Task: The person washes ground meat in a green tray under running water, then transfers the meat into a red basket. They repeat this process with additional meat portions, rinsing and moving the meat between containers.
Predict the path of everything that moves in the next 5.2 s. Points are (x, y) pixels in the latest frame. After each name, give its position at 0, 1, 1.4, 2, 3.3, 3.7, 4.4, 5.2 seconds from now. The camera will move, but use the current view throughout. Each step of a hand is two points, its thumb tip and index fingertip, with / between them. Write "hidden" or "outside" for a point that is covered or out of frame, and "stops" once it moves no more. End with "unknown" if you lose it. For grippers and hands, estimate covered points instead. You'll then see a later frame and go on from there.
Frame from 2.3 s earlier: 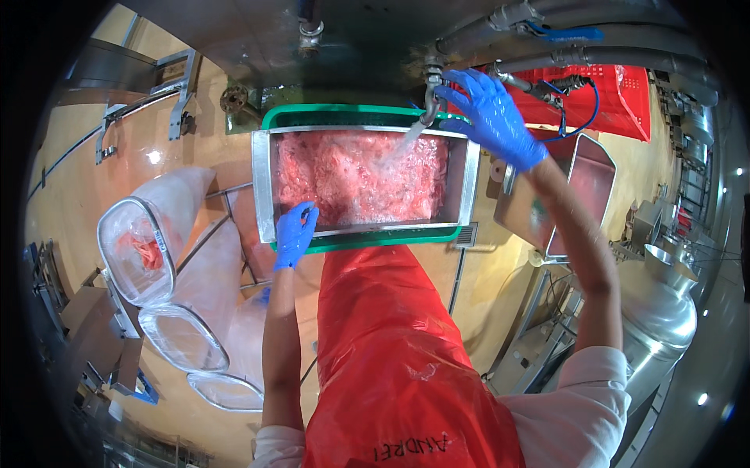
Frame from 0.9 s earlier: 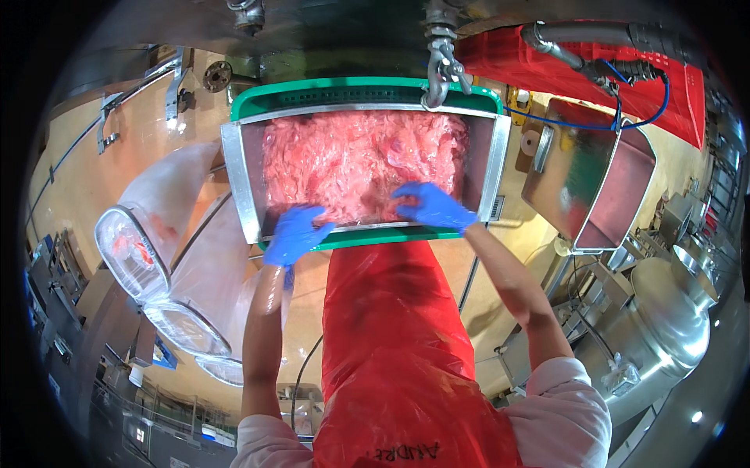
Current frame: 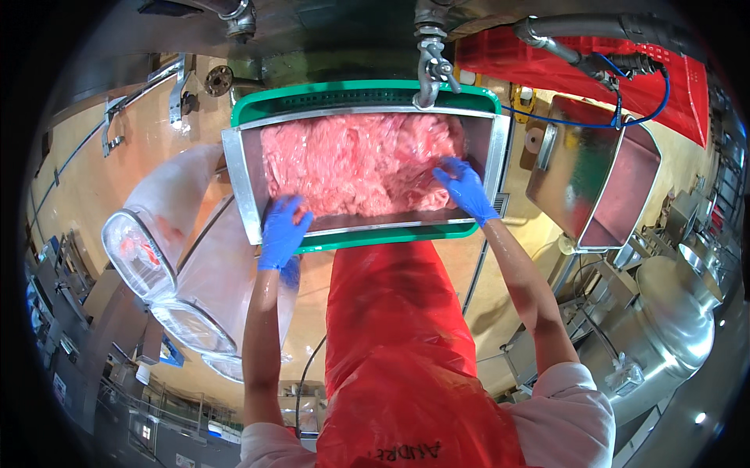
rectangular steel tray: (366, 175) (366, 175) (366, 175) (366, 175) (364, 220) (401, 244) (578, 202) (675, 237)
batch of pale pink ground meat: (363, 165) (359, 165) (364, 162) (369, 163) (362, 219) (410, 246) (562, 193) (647, 207)
left hand: (313, 210)/(301, 192) (336, 133)/(341, 130) (316, 188)/(300, 176) (288, 126)/(279, 119) (206, 245)/(212, 235) (207, 300)/(209, 286) (573, 229)/(563, 219) (671, 265)/(672, 255)
right hand: (437, 171)/(442, 160) (373, 147)/(369, 149) (429, 163)/(427, 158) (439, 112)/(443, 107) (521, 211)/(506, 209) (547, 225)/(534, 228) (599, 181)/(586, 189) (650, 202)/(657, 183)

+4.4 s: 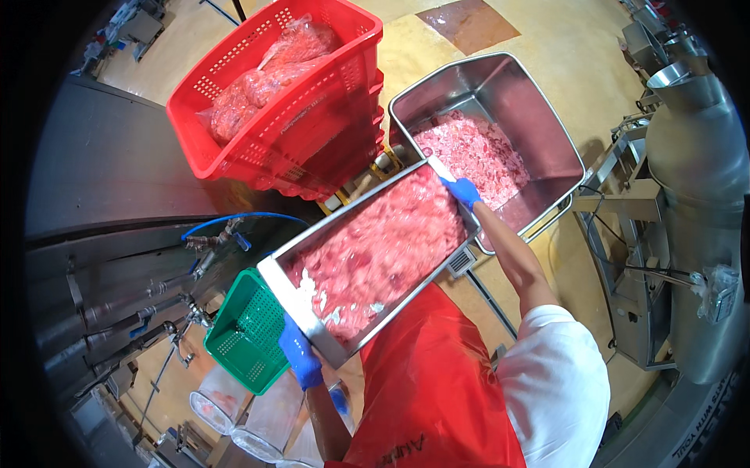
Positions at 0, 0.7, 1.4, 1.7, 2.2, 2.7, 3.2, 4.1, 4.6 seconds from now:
rectangular steel tray: (370, 257) (430, 173) (456, 135) (452, 131) (454, 130) (435, 160) (327, 323) (258, 337) (260, 334)
batch of pale pink ground meat: (375, 254) (457, 157) (468, 159) stops
left hand: (297, 319)/(301, 313) (455, 215)/(428, 210) (499, 209)/(460, 171) (497, 204)/(453, 165) (496, 196)/(457, 160) (457, 229)/(422, 208) (258, 385)/(263, 380) (220, 371)/(227, 370) (232, 369)/(231, 371)
right hand: (440, 180)/(449, 195) (362, 202)/(345, 180) (424, 229)/(422, 229) (434, 244)/(419, 241) (404, 206)/(402, 202) (472, 175)/(466, 172) (410, 230)/(400, 235) (269, 274)/(281, 259) (282, 272)/(287, 247)

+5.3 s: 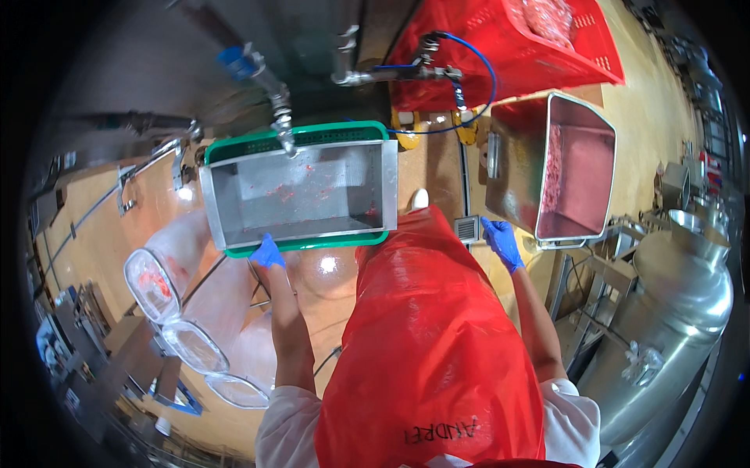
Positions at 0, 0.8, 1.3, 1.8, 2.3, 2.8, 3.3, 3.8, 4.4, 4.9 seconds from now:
smaller portion of red meat: hidden hidden hidden (549, 19) (532, 20) (600, 17) (420, 222) (354, 236) (340, 230) (305, 205)
red-stained clear plastic bag: hidden hidden hidden (557, 19) (541, 16) (602, 17) (421, 224) (354, 237) (338, 235) (294, 204)
left hand: (266, 236)/(260, 241) (332, 254)/(332, 255) (353, 246)/(342, 255) (354, 241)/(351, 249) (405, 214)/(399, 221) (584, 97)/(562, 57) (406, 192)/(405, 181) (348, 233)/(367, 238) (313, 259)/(326, 254) (304, 208)/(300, 196)
right hand: (483, 218)/(482, 235) (546, 151)/(544, 161) (544, 160)/(542, 169) (590, 106)/(585, 108) (522, 28)/(529, 31) (602, 20)/(587, 19) (423, 206)/(423, 186) (369, 243)/(363, 235) (358, 182)/(361, 178) (376, 211)/(381, 214)

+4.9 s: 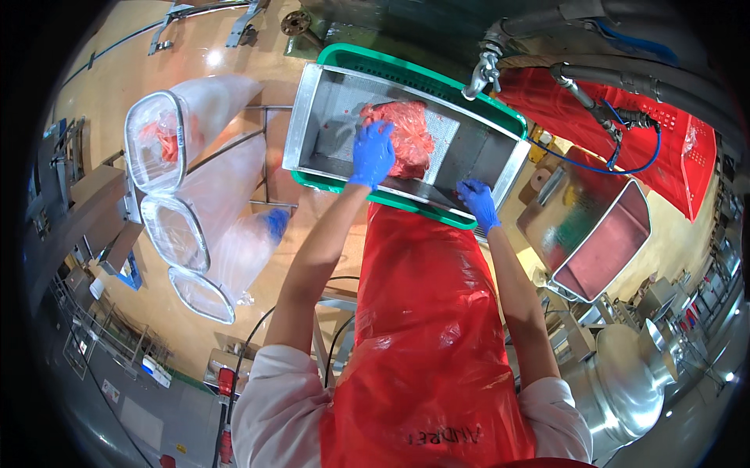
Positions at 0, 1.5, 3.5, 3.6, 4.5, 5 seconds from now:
red-stained clear plastic bag: (389, 131) (177, 284) hidden hidden hidden hidden
left hand: (393, 140)/(395, 124) (183, 341)/(194, 350) (432, 109)/(441, 116) (429, 115)/(427, 115) (388, 143)/(377, 128) (415, 152)/(402, 129)
right hand: (459, 183)/(459, 187) (412, 151)/(419, 149) (485, 111)/(473, 96) (497, 93)/(484, 82) (423, 151)/(431, 142) (417, 108)/(412, 108)

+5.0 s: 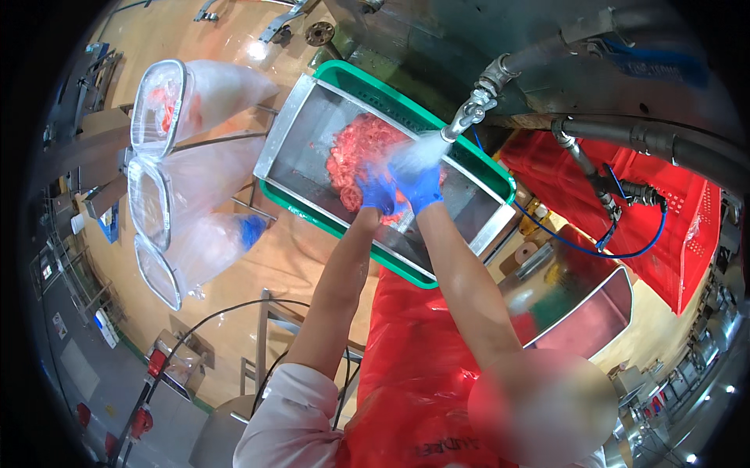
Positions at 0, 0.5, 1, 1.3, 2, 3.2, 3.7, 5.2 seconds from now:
larger portion of red meat: hidden hidden (675, 193) (637, 161) (674, 313) (396, 217) (409, 242) (419, 199)
red-stained clear plastic bag: hidden hidden (675, 193) (638, 162) (678, 322) (397, 222) (409, 239) (462, 244)
left hand: (394, 197)/(388, 170) (382, 158)/(370, 152) (409, 197)/(402, 207) (457, 234)/(446, 241) (643, 268)/(666, 279) (418, 245)/(407, 251) (372, 244)/(370, 245) (479, 228)/(482, 230)
right hand: (405, 151)/(400, 149) (423, 193)/(420, 198) (682, 246)/(678, 249) (663, 177)/(659, 177) (718, 346)/(710, 349) (406, 261)/(424, 244) (438, 239)/(445, 223) (480, 284)/(484, 285)

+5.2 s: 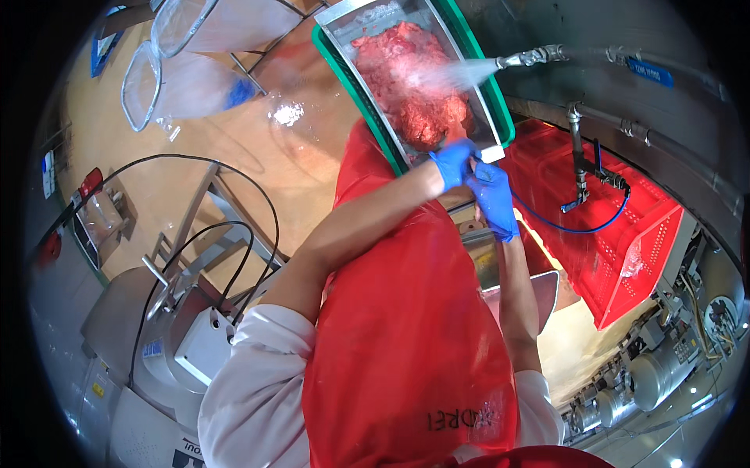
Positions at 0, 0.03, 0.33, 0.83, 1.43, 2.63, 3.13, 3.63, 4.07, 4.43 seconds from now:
larger portion of red meat: (434, 117) (434, 117) (434, 117) (434, 117) (434, 117) (426, 125) (412, 127) (407, 113) (415, 120) (402, 110)
red-stained clear plastic bag: (464, 150) (467, 163) (456, 156) (448, 182) (436, 158) hidden hidden hidden hidden hidden
left hand: (479, 150)/(481, 152) (473, 147)/(475, 150) (457, 131)/(458, 134) (454, 145)/(457, 145) (429, 129)/(421, 126) (409, 92)/(407, 85) (404, 68)/(410, 58) (371, 98)/(388, 104) (405, 96)/(401, 98) (389, 86)/(393, 83)
right hand: (469, 184)/(473, 185) (465, 185)/(469, 187) (449, 184)/(456, 189) (434, 201)/(443, 211) (423, 216)/(430, 198) (449, 115)/(463, 120) (418, 109)/(421, 112) (440, 96)/(436, 94) (398, 105)/(397, 106) (431, 89)/(433, 90)

